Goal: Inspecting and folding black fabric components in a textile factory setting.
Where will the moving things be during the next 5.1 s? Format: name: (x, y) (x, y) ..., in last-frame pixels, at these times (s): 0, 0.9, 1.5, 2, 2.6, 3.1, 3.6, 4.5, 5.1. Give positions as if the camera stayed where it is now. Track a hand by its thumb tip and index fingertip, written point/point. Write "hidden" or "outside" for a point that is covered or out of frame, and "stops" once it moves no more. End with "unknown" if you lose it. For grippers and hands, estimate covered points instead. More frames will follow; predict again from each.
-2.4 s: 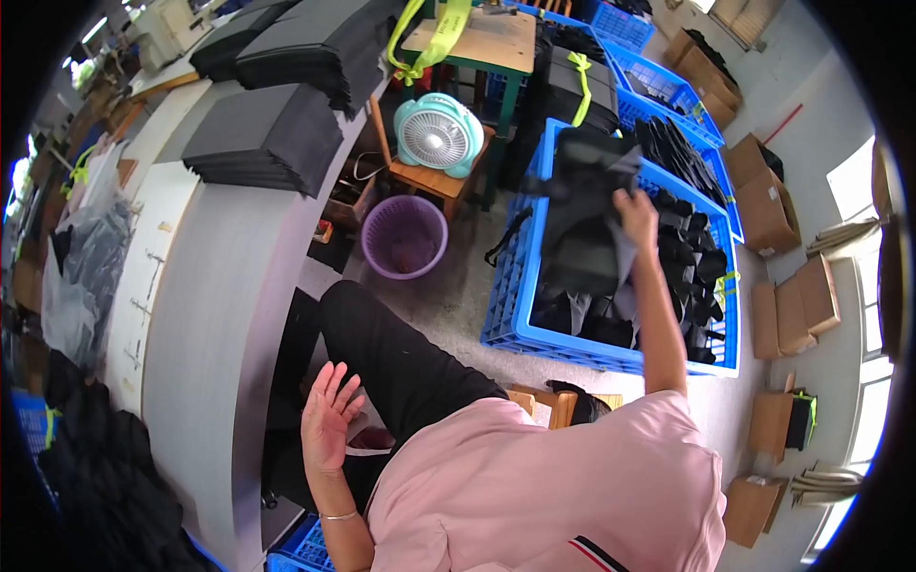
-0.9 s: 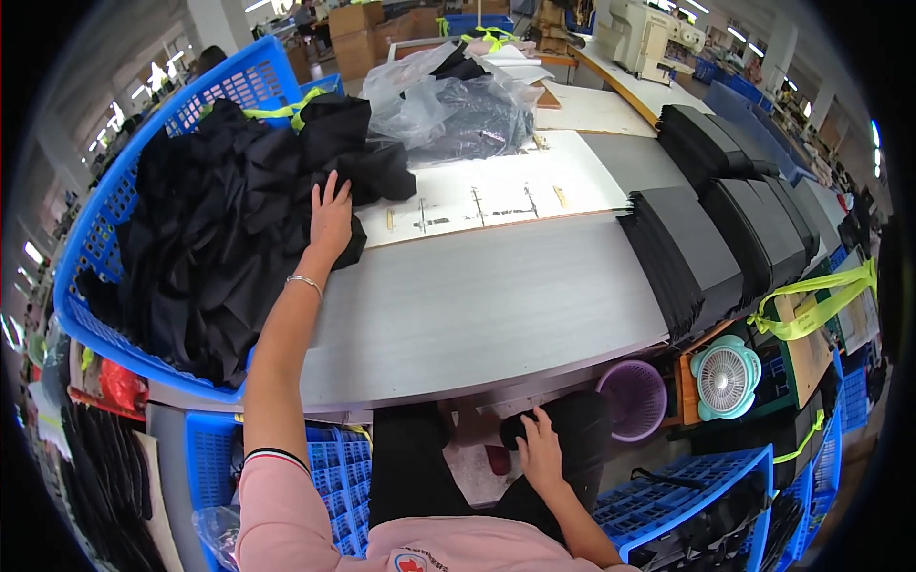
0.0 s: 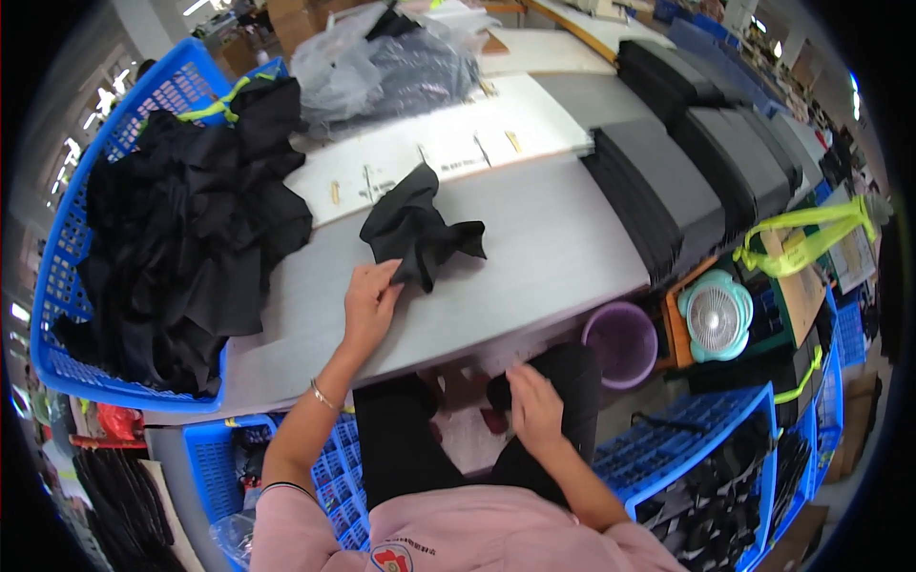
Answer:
black fabric pouch with strap: (418, 232) (455, 265) (543, 356) (437, 327) (508, 407) (489, 416) (480, 433) (459, 433) (438, 419)
left hand: (392, 284)/(397, 267) (478, 336)/(481, 325) (553, 468)/(568, 458) (403, 263)/(420, 270) (509, 394)/(517, 384) (488, 386)/(490, 380) (451, 370)/(463, 382) (501, 371)/(514, 351) (460, 343)/(468, 321)
right hand: (515, 389)/(512, 374) (441, 346)/(436, 332) (486, 292)/(480, 280) (434, 374)/(429, 365) (516, 356)/(534, 327) (498, 383)/(493, 359) (500, 401)/(494, 392) (507, 398)/(496, 377) (530, 423)/(521, 433)

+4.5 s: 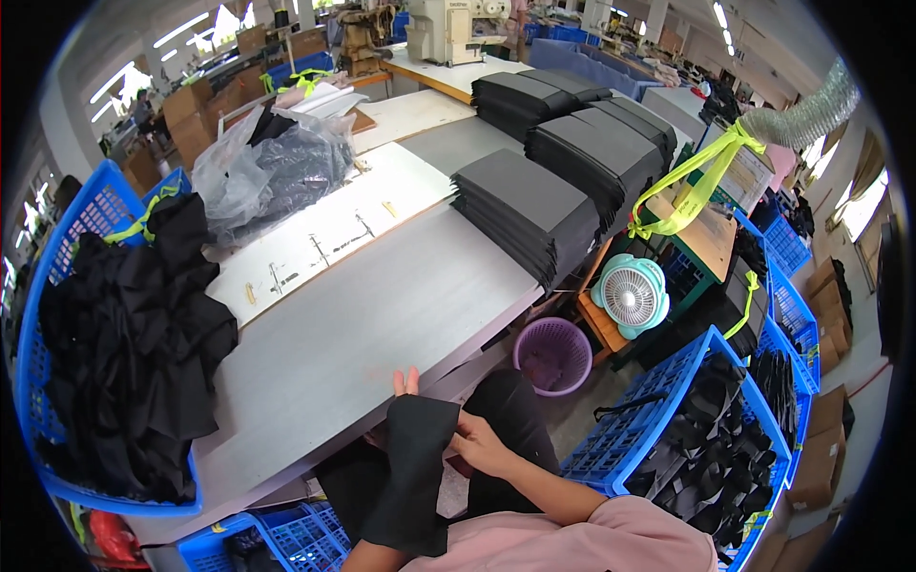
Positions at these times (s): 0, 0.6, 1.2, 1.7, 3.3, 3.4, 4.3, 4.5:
black fabric pouch with strap: (412, 472) (386, 463) (383, 432) (368, 429) (395, 313) (395, 314) (359, 312) (348, 306)
left hand: (426, 406)/(433, 387) (383, 393)/(386, 374) (385, 436)/(400, 418) (361, 437)/(373, 419) (400, 379)/(393, 367) (403, 382)/(393, 370) (330, 364)/(326, 353) (365, 365)/(349, 353)
right hand: (444, 430)/(430, 416) (467, 441)/(463, 453) (440, 384)/(429, 372) (455, 400)/(446, 402) (415, 364)/(415, 349) (416, 363)/(416, 348) (412, 348)/(425, 346) (405, 349)/(419, 342)

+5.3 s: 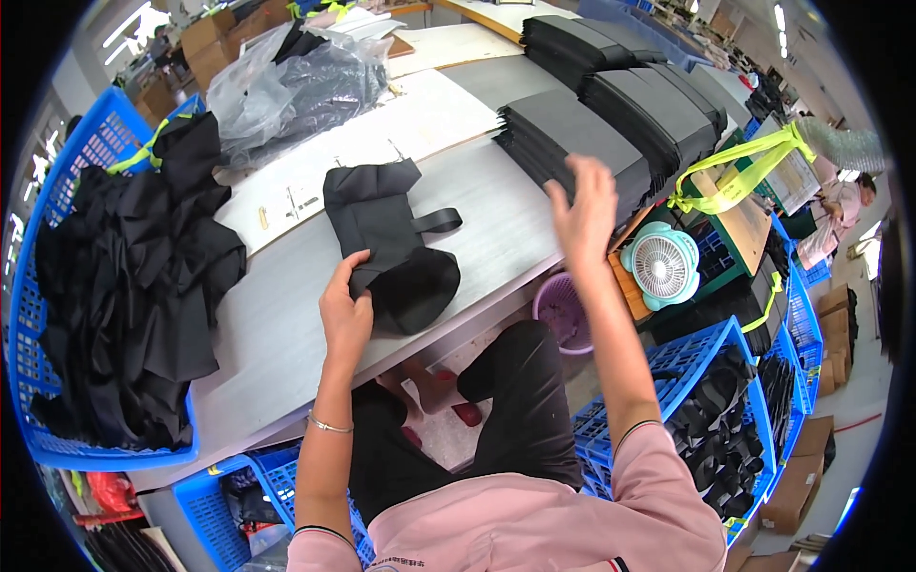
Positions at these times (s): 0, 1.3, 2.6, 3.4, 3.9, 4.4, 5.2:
black fabric pouch with strap: (386, 243) (393, 252) (346, 240) (437, 277) (466, 271) (465, 287) (438, 273)
dark gray stiff insert sheet: (575, 132) (517, 354) (415, 312) (471, 387) (486, 377) (486, 376) hidden
left hand: (361, 290)/(365, 256) (526, 361)/(544, 335) (371, 326)/(377, 302) (437, 396)/(435, 353) (444, 359)/(442, 320) (462, 373)/(458, 333) (406, 375)/(396, 343)
right hand: (549, 191)/(571, 165) (543, 412)/(542, 415) (471, 373)/(453, 329) (464, 325)/(456, 307) (488, 317)/(475, 298) (493, 306)/(473, 303) (455, 338)/(445, 306)

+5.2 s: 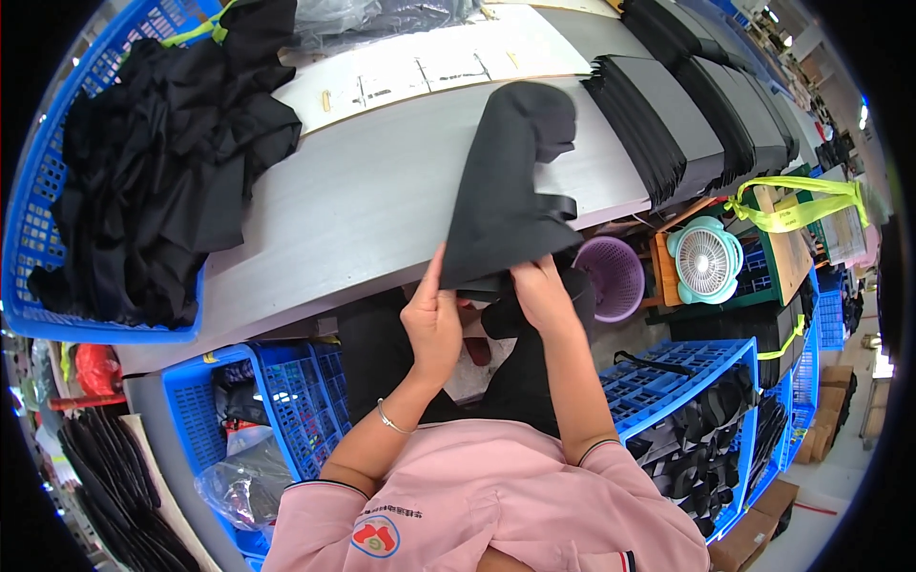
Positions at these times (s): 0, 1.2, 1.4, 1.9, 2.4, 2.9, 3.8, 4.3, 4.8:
black fabric pouch with strap: (508, 186) (503, 217) (510, 233) (488, 294) (472, 324) (451, 312) (691, 433) hidden hidden
left hand: (447, 285)/(446, 248) (450, 313)/(429, 287) (436, 317)/(440, 307) (444, 296)/(456, 285) (441, 306)/(452, 295) (446, 314)/(435, 295) (484, 331)/(485, 304) (405, 257)/(406, 245) (252, 201)/(230, 174)
right hand: (511, 255)/(505, 223) (468, 307)/(472, 285) (478, 332)/(483, 313) (556, 299)/(559, 296) (500, 322)/(496, 313) (495, 326)/(506, 315) (705, 446)/(716, 438) (720, 390)/(737, 379) (525, 316)/(519, 295)

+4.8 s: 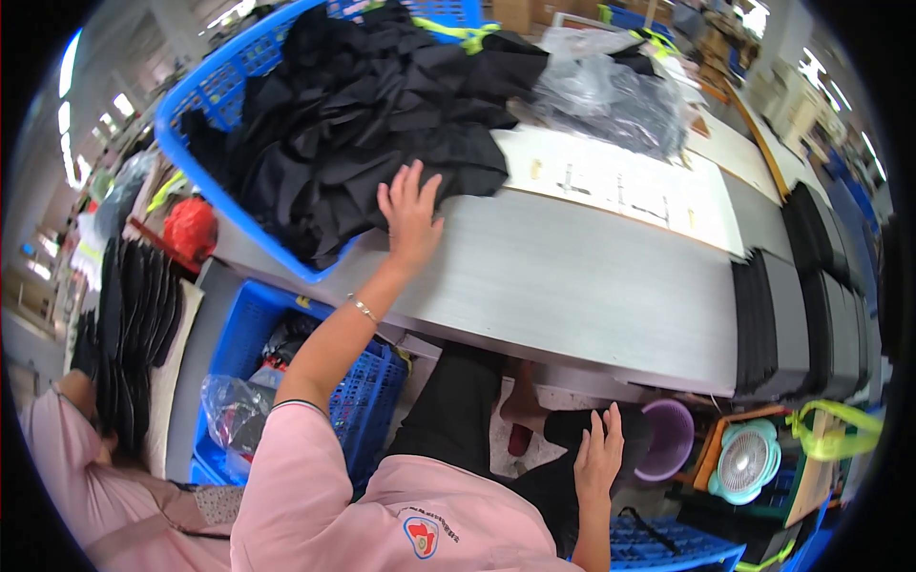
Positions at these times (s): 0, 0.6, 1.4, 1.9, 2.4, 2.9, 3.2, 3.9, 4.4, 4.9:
black fabric pouch with strap: hidden (574, 320) (575, 359) (528, 348) (536, 425) (524, 506) (513, 496) (542, 466) (456, 383) (487, 399)
left hand: (434, 211)/(432, 177) (587, 375)/(586, 367) (555, 323)/(558, 325) (535, 283)/(537, 284) (559, 369)/(563, 367) (561, 493)/(558, 494) (537, 471)/(534, 477) (530, 414)/(556, 417) (482, 292)/(499, 268) (537, 373)/(536, 321)
right hand: (590, 435)/(597, 415) (552, 373)/(558, 360) (584, 340)/(572, 335) (572, 412)/(589, 388) (578, 426)/(566, 400) (612, 382)/(600, 393) (560, 489)/(557, 455) (474, 424)/(475, 424) (545, 404)/(561, 385) (577, 358)/(588, 342)

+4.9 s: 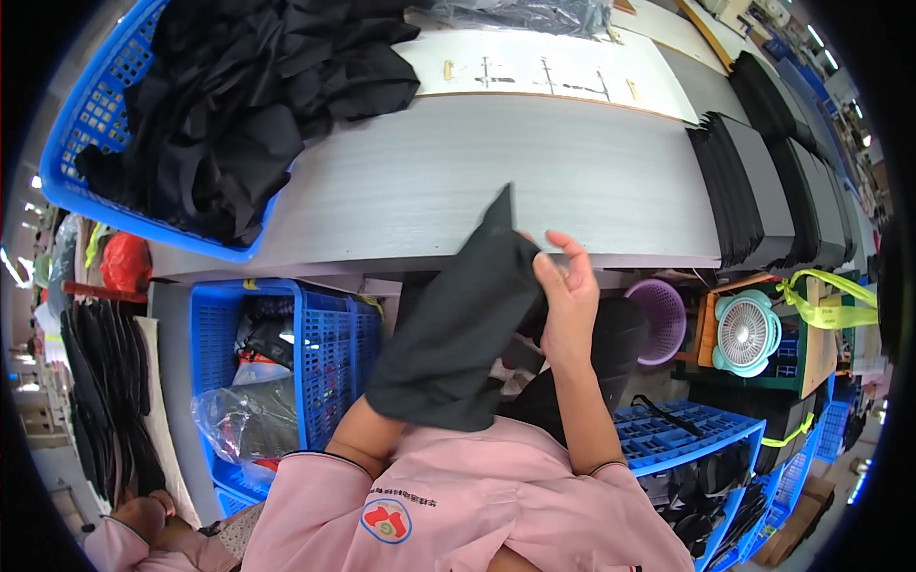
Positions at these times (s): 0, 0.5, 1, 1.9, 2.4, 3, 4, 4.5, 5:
black fabric pouch with strap: (458, 326) (480, 302) (480, 308) (508, 327) (530, 215) (526, 191) (576, 175) (565, 173) (566, 172)
left hand: (504, 283)/(486, 225) (492, 288)/(485, 241) (462, 328)/(461, 274) (487, 331)/(524, 335) (479, 217)/(503, 215) (483, 214)/(473, 190) (486, 171)/(484, 143) (491, 196)/(500, 167) (534, 265)/(527, 230)
right hand: (544, 255)/(552, 235) (561, 281)/(595, 255) (598, 291)/(586, 290) (598, 288)/(598, 258) (657, 253)/(644, 221) (543, 260)/(546, 234) (593, 205)/(607, 195) (643, 211)/(674, 184) (760, 204)/(763, 205)

